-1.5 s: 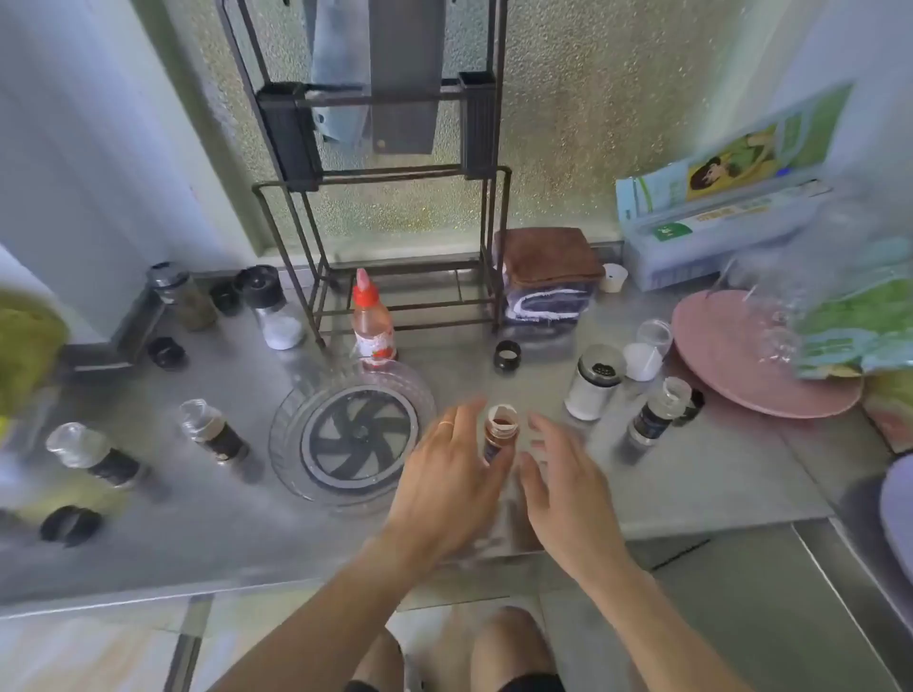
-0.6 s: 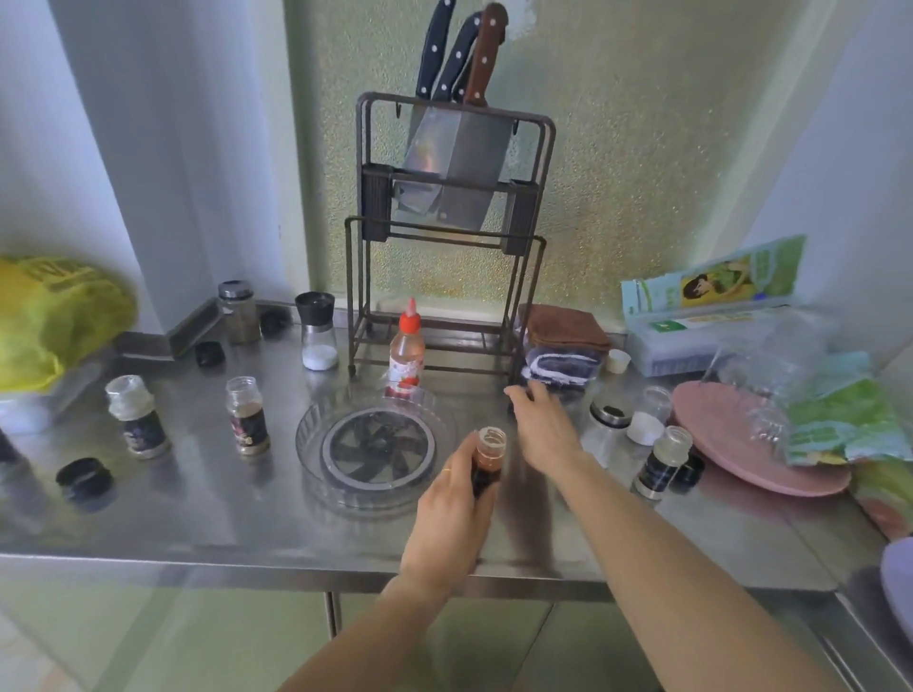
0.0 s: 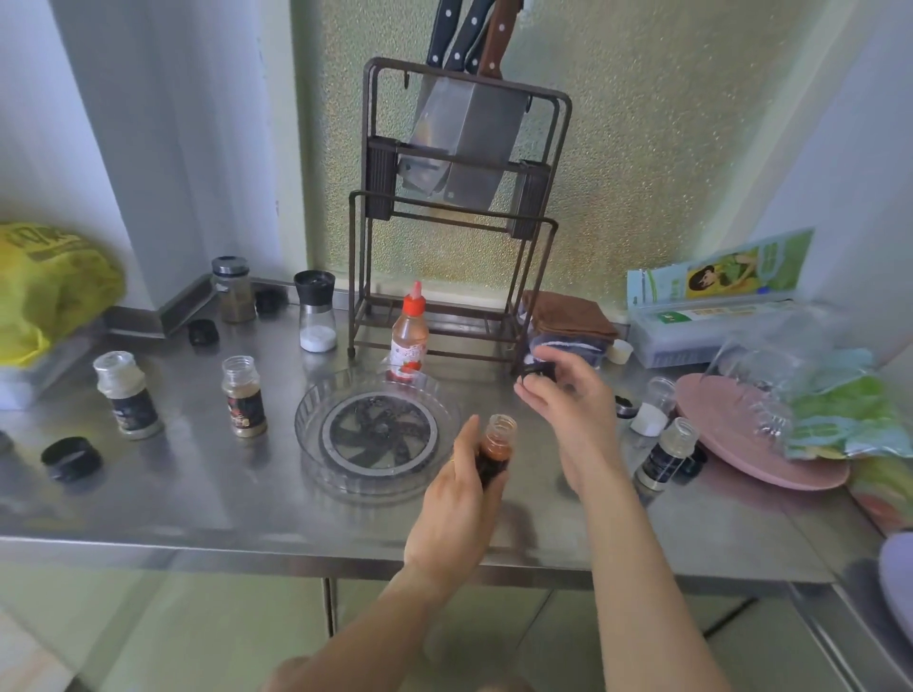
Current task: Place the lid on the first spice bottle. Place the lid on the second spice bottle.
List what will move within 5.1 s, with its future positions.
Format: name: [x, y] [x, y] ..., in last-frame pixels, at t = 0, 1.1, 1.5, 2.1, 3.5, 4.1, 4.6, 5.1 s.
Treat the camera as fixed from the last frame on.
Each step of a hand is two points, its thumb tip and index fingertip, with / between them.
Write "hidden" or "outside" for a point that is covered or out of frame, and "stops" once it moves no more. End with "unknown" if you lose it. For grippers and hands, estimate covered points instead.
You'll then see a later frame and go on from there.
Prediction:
black bottle lid: [538, 372] [524, 433] [523, 434] [511, 428] stops
pale spice bottle with black label: [666, 457] [666, 457] [666, 457] [666, 457] [668, 450] [617, 494] [554, 488] [538, 492]
black bottle lid: [692, 459] [692, 459] [692, 459] [692, 459] [685, 459] [681, 441] [617, 455] [600, 464]
left hand: [503, 470]/[479, 420] [502, 477]/[502, 437] [501, 476]/[501, 438] [510, 475]/[497, 439] [682, 474]/[663, 442] [642, 524]/[634, 482] [527, 471]/[560, 503] [523, 486]/[541, 490]
right hand: [524, 383]/[531, 353] [515, 440]/[532, 424] [510, 445]/[513, 411] [490, 450]/[506, 409] [696, 481]/[682, 443] [672, 462]/[701, 441] [625, 494]/[605, 438] [587, 480]/[591, 441]

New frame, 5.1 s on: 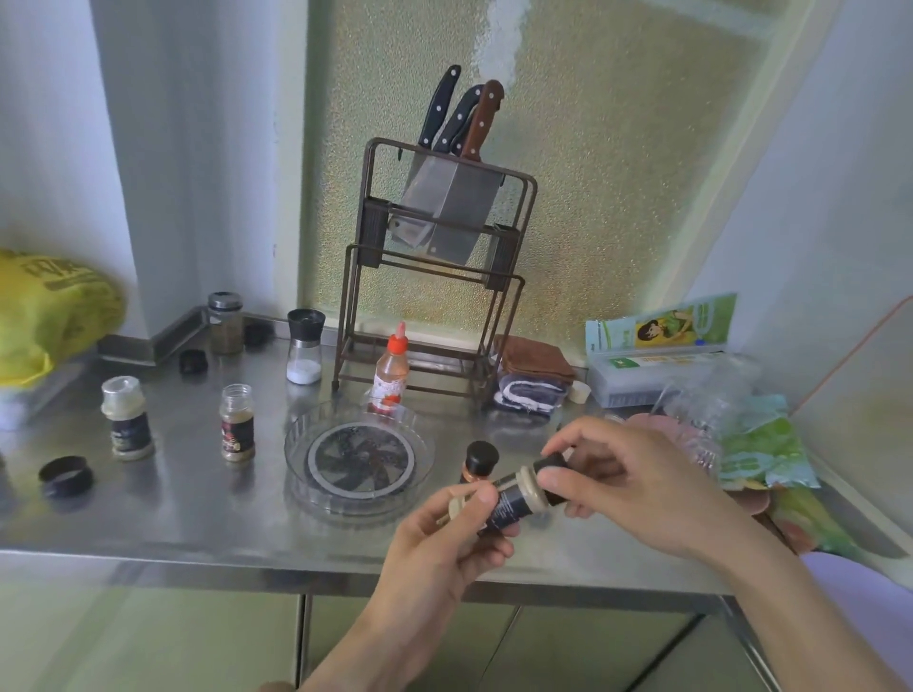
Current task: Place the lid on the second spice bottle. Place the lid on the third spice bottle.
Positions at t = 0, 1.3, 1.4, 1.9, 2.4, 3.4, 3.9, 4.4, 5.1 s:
pale spice bottle with black label: [504, 504] [517, 522] [520, 513] [576, 509] [584, 508] stops
black bottle lid: [552, 477] [555, 481] [551, 469] [593, 477] [600, 477] stops
clear glass bottle of white seasoning: [609, 438] [609, 438] [609, 438] [609, 438] [609, 438] [609, 438] [609, 438] [609, 444] [559, 388]
cream bottle lid: [578, 391] [578, 391] [578, 391] [578, 391] [578, 391] [605, 393] [622, 394] [608, 419] [623, 320]
left hand: [492, 494]/[506, 502] [506, 514]/[523, 526] [515, 516]/[522, 518] [494, 487]/[470, 465] [573, 481]/[565, 455] [630, 446]/[617, 407] [639, 403]/[617, 379] [600, 400]/[597, 383] [610, 401]/[581, 353]
right hand: [542, 486]/[546, 458] [548, 496]/[545, 461] [543, 489]/[550, 444] [567, 501]/[585, 489] [618, 528]/[618, 477] [574, 390]/[569, 384] [616, 404]/[628, 394] [604, 444]/[599, 413] [595, 341]/[589, 315]

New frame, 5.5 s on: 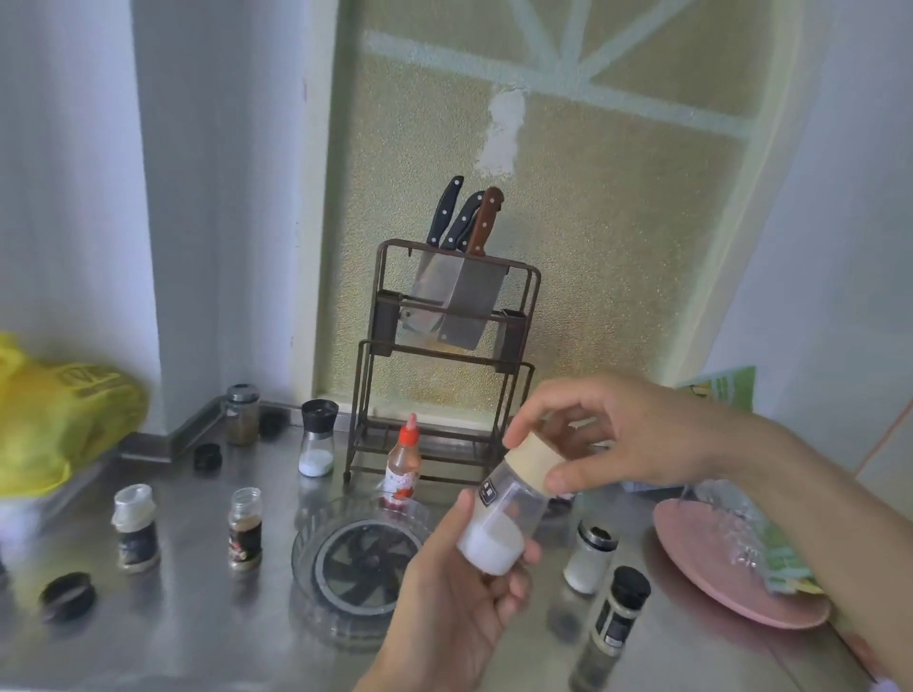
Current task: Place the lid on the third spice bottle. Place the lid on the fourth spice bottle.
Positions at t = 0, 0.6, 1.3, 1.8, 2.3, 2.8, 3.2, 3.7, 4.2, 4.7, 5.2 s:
clear glass bottle of white seasoning: [501, 525] [451, 533] [445, 522] [431, 537] [441, 531] [438, 532] [436, 536] [439, 527] [528, 496] [525, 544] [522, 547]
cream bottle lid: [536, 462] [460, 473] [450, 469] [445, 483] [450, 476] [454, 479] [448, 484] [443, 470] [531, 464] [523, 523] [523, 516]
left hand: [484, 498]/[535, 513] [399, 502]/[464, 533] [407, 533]/[439, 516] [374, 503]/[444, 550] [410, 557]/[428, 513] [413, 557]/[423, 510] [412, 557]/[419, 512] [426, 552]/[418, 516] [421, 535]/[403, 506] [299, 576]/[287, 557] [80, 606]/[48, 568]
right hand: [546, 486]/[513, 444] [462, 508]/[434, 456] [428, 486]/[440, 457] [466, 513]/[420, 471] [442, 512]/[421, 464] [434, 519]/[422, 468] [437, 501]/[441, 465] [424, 470]/[436, 444] [519, 492]/[532, 462] [498, 510]/[516, 477] [165, 591]/[172, 561]

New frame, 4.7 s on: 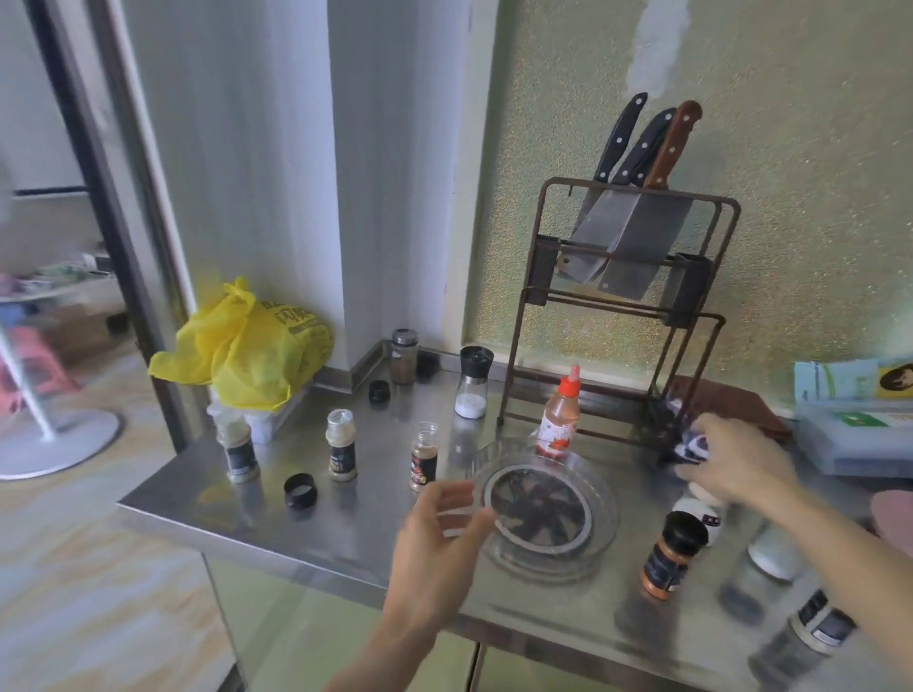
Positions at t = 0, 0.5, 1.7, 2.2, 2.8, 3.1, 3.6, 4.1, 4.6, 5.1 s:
brown spice bottle with black and red label: [424, 457] [424, 457] [442, 437] [568, 494] [617, 511] [620, 513] [613, 513] [614, 489] [638, 467] [633, 485]
black bottle lid: [300, 491] [300, 491] [465, 412] [601, 442] [660, 481] [659, 479] [650, 482] [642, 454] [642, 437] hidden
left hand: [492, 507]/[478, 488] [312, 500]/[288, 467] [451, 463]/[439, 437] [562, 475]/[587, 496] [620, 512]/[625, 485] [622, 517]/[629, 486] [617, 517]/[625, 488] [621, 494]/[617, 456] [463, 507]/[468, 493] [342, 473]/[338, 460]
right hand: [675, 474]/[697, 442] [376, 500]/[377, 477] [463, 440]/[447, 396] [612, 470]/[582, 428] [651, 466]/[660, 470] [652, 483]/[639, 451] [652, 492]/[636, 451] [631, 463]/[634, 442] [651, 447]/[646, 425] [510, 426]/[513, 388]

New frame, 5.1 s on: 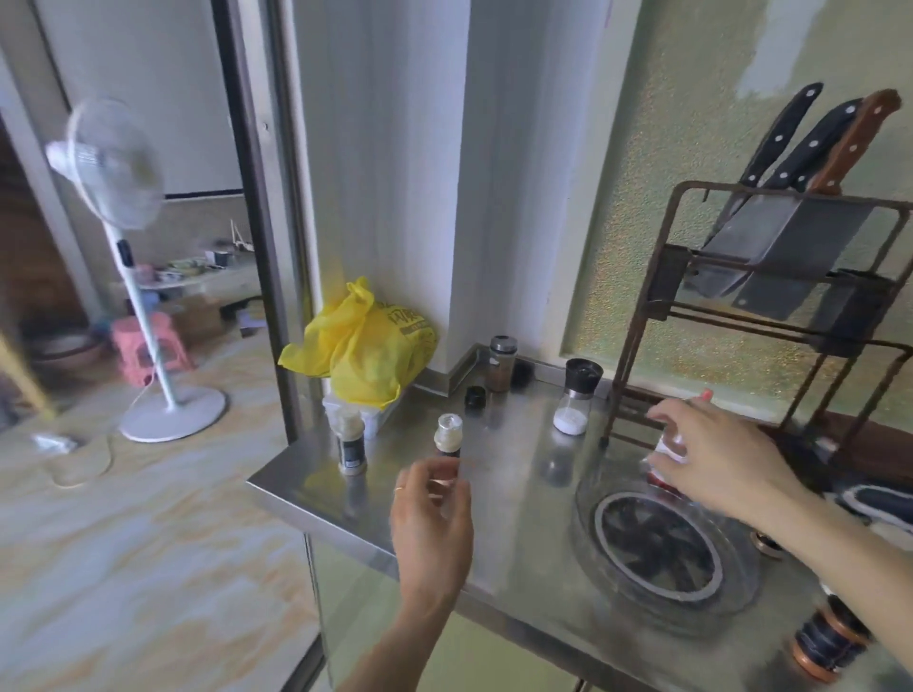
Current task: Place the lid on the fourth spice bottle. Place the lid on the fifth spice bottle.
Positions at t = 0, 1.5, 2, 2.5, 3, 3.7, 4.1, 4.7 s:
pale spice bottle with black label: [448, 444] [498, 460] [716, 525] [856, 556] [850, 568] [834, 569] [750, 564] [556, 510]
black bottle lid: [475, 397] [531, 390] [755, 449] [884, 486] [877, 505] [848, 500] [749, 483] [561, 466]
left hand: [460, 481]/[459, 468] [510, 484]/[504, 461] [673, 486]/[741, 509] [793, 522]/[816, 526] [791, 523]/[824, 541] [768, 522]/[793, 538] [694, 526]/[719, 522] [395, 476]/[369, 460]
right hand: [642, 453]/[644, 411] [517, 401]/[536, 383] [783, 484]/[734, 427] [891, 513]/[834, 462] [881, 520]/[843, 483] [865, 529]/[816, 468] [765, 513]/[737, 462] [555, 489]/[549, 456]

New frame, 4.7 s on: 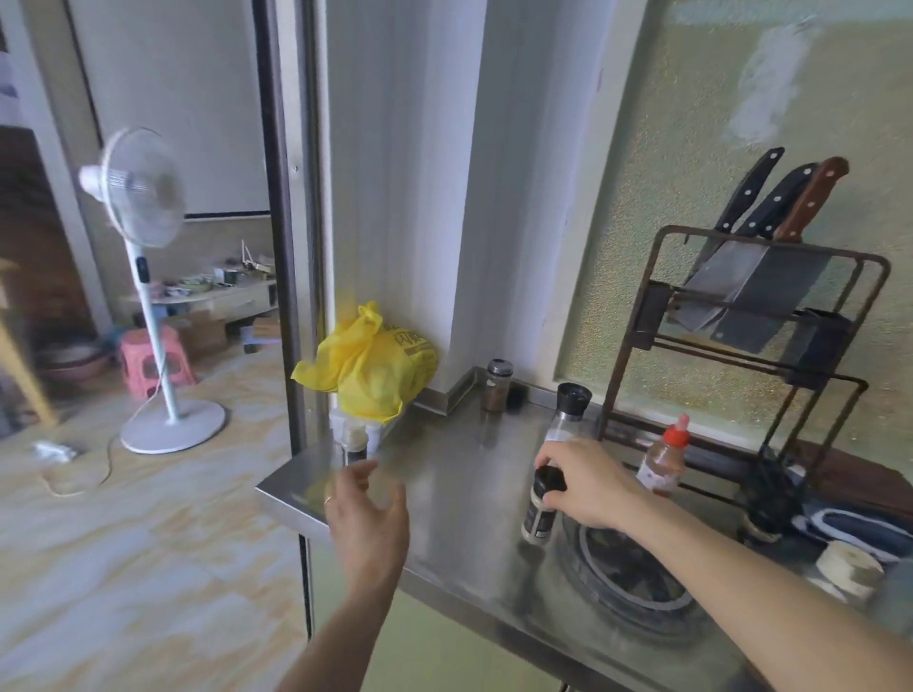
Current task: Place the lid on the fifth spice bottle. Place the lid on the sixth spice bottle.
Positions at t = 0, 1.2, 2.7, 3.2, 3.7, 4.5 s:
beige spice bottle with dark label: [355, 445] [463, 422] [863, 523] [879, 551] [898, 572] [544, 428]
black bottle lid: [516, 395] [517, 385] outside outside outside [548, 381]
left hand: [397, 484]/[374, 468] [467, 444]/[463, 424] [851, 504]/[876, 514] [874, 539]/[870, 537] [877, 552]/[899, 553] [560, 436]/[545, 410]
right hand: [542, 500]/[538, 469] [509, 414]/[519, 387] outside/[888, 417] outside/[908, 461] outside/[907, 492] [709, 472]/[693, 424]

